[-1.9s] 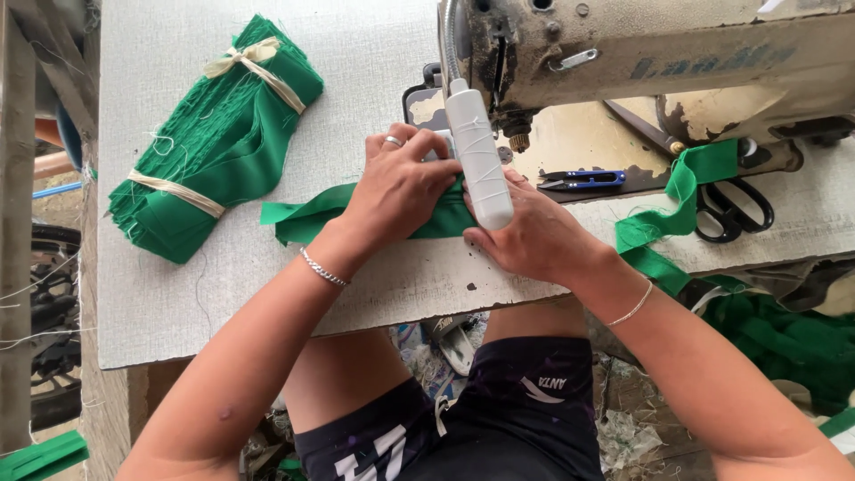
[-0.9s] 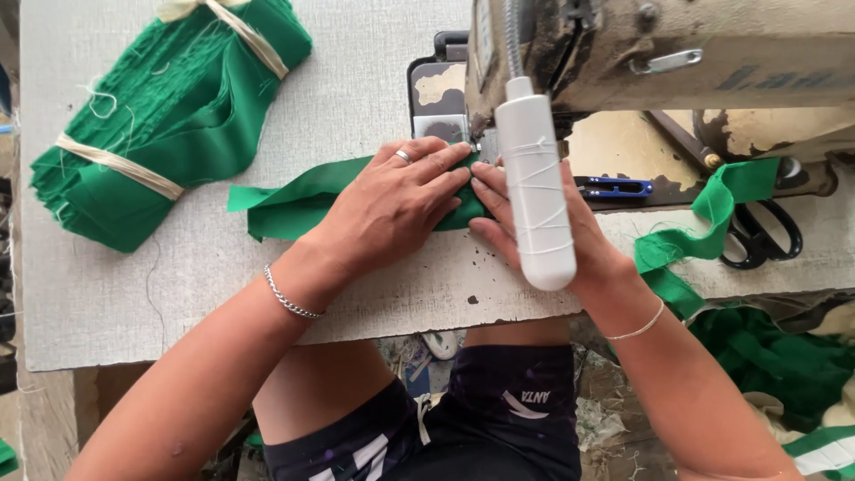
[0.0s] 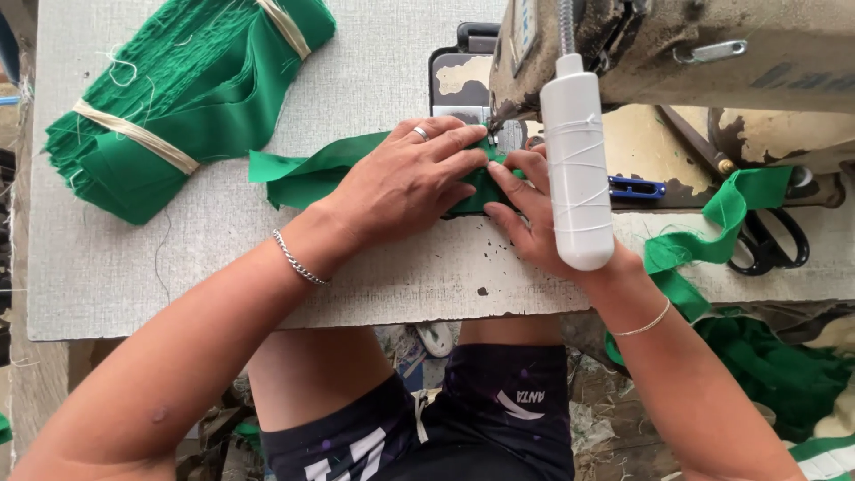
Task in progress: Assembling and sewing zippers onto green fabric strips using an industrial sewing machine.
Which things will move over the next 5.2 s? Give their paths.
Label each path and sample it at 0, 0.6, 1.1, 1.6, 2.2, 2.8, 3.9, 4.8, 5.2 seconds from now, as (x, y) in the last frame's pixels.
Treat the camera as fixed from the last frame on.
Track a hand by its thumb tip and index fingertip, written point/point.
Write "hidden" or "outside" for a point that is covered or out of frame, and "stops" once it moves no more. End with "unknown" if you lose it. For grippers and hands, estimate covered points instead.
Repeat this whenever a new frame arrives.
green fabric piece with zipper: (381, 171) (396, 147) (388, 147) (481, 242) (496, 249) (499, 241) (508, 221) (485, 179) (481, 111)
left hand: (471, 190)/(479, 163) (468, 169)/(487, 142) (473, 166)/(483, 140) (456, 294)/(473, 285) (475, 287)/(493, 224) (479, 286)/(500, 223) (496, 328)/(502, 321) (484, 292)/(507, 257) (478, 228)/(503, 198)
right hand: (486, 207)/(489, 163) (494, 189)/(495, 159) (585, 216)/(596, 226) (485, 260)/(481, 237) (510, 289)/(508, 230) (526, 280)/(520, 243) (511, 319)/(503, 308) (493, 320)/(501, 269) (487, 256)/(502, 200)

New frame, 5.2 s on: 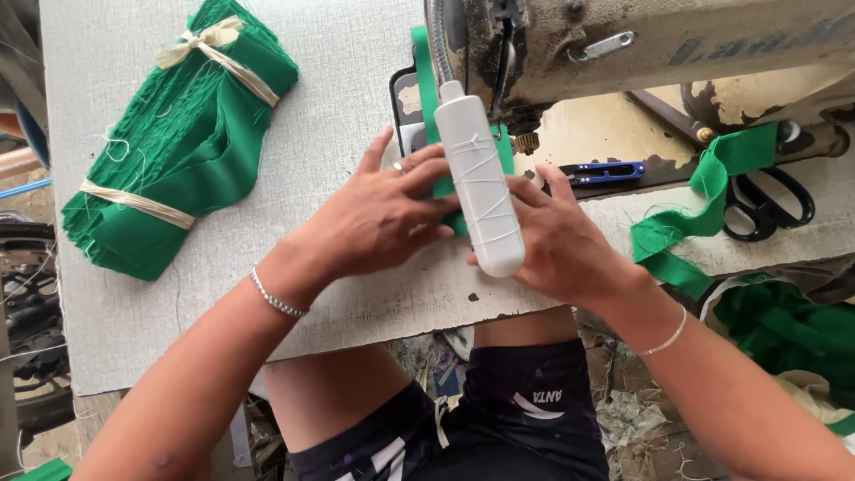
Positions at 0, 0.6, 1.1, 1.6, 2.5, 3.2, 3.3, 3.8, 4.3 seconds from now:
green fabric piece with zipper: (434, 127) (434, 105) (433, 95) (430, 86) stops
left hand: (450, 237)/(473, 205) (465, 209)/(463, 199) (459, 197)/(459, 190) (454, 190)/(459, 182) (457, 184)/(456, 191) (453, 184)/(456, 186) (455, 185)/(453, 193) (447, 177)/(451, 180) (451, 178)/(446, 192)
right hand: (465, 263)/(469, 207) (487, 196)/(492, 183) (472, 201)/(475, 190) (477, 197)/(469, 170) (478, 205)/(477, 187) (470, 188)/(468, 175) (470, 184)/(472, 180) (471, 174)/(467, 171) (482, 196)/(484, 185)

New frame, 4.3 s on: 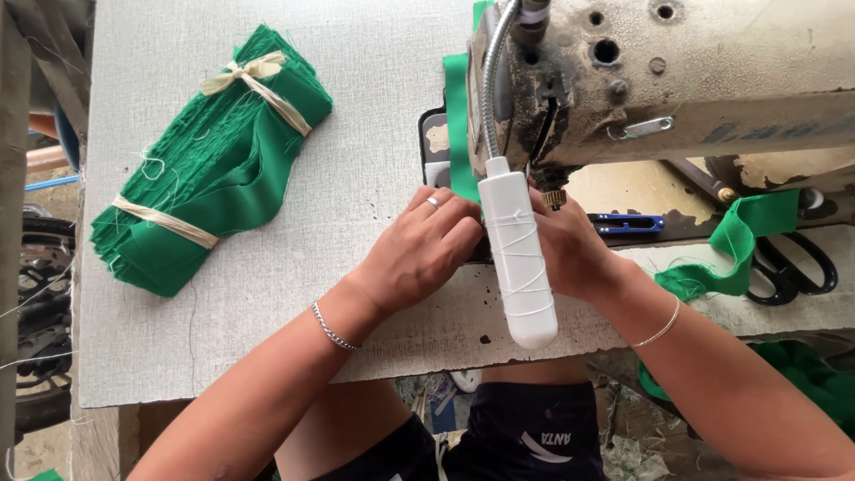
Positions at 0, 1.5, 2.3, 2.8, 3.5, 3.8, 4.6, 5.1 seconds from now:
left hand: (476, 225)/(469, 236) (454, 265)/(476, 264) (466, 254)/(474, 254) (474, 254)/(473, 249) (483, 234)/(473, 240) (480, 239)/(475, 245) (470, 260)/(467, 249) (480, 243)/(473, 238)
right hand: (501, 238)/(504, 227) (530, 249)/(540, 236) (507, 252)/(503, 239) (501, 260)/(501, 239) (506, 245)/(503, 232) (524, 254)/(530, 250) (536, 236)/(518, 240) (497, 232)/(503, 235)

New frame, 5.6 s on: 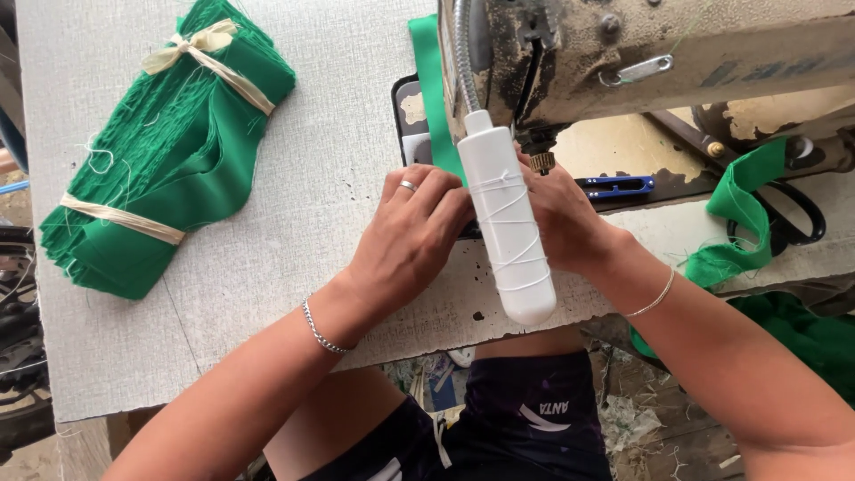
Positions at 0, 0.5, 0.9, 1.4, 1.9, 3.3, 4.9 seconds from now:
green fabric piece with zipper: (436, 104) (432, 102) (433, 102) (436, 106) (439, 105) (442, 114) (430, 82)
left hand: (472, 204)/(463, 206) (469, 205)/(457, 210) (473, 211)/(465, 213) (470, 209)/(458, 215) (468, 206)/(465, 209) (448, 230)/(469, 222) (431, 201)/(460, 178)
right hand: (486, 215)/(493, 199) (489, 223)/(498, 206) (482, 218)/(497, 222) (484, 302)/(501, 281) (488, 221)/(500, 224) (511, 226)/(506, 211) (529, 186)/(508, 180)

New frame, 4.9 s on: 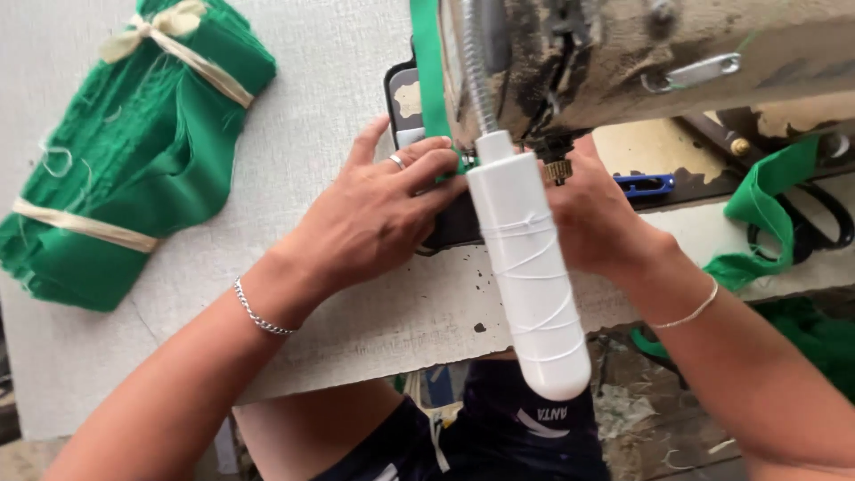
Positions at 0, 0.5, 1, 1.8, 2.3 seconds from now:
green fabric piece with zipper: (432, 64) (435, 59) (435, 56) (430, 40) (434, 62)
left hand: (433, 200)/(465, 175) (426, 197)/(463, 173) (461, 181)/(450, 193) (459, 200)/(461, 180) (463, 204)/(462, 163)
right hand: (540, 181)/(517, 174) (549, 147)/(514, 147) (485, 165)/(490, 151) (546, 168)/(526, 154) (551, 151)/(590, 196)

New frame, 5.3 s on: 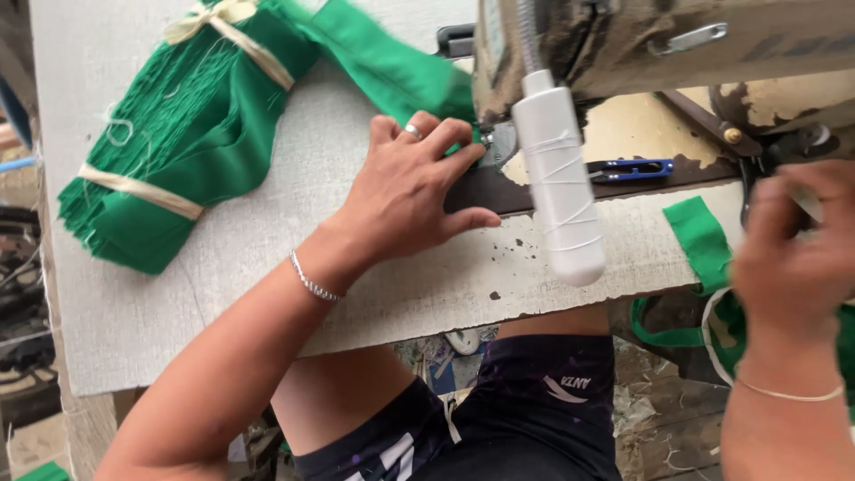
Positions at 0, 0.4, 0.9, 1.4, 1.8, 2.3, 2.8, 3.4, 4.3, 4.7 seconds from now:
green fabric piece with zipper: (394, 73) (396, 75) (385, 118) (385, 111) (386, 105) (373, 94) (271, 289) (244, 300) stops
blue thread snips: (628, 170) (628, 170) (628, 170) hidden hidden hidden hidden (386, 266) (387, 322) (395, 330)
loose green fabric strip: (701, 240) (681, 207) (675, 201) stops
left hand: (500, 226)/(478, 148) (494, 234)/(479, 150) (486, 222)/(468, 164) (482, 215)/(473, 159) (480, 209)/(464, 166) (485, 188)/(465, 120) (360, 324)/(342, 276) (331, 309)/(332, 289) (406, 353)/(379, 287) (395, 364)/(387, 314)
right hand: (783, 180)/(782, 175) (693, 202)/(693, 221) (517, 173)/(501, 152) (515, 168)/(487, 161) (514, 164)/(485, 155) (574, 170)/(578, 134) (559, 201)/(540, 196) (437, 234)/(423, 213) (428, 282)/(426, 253) (448, 275)/(433, 258)

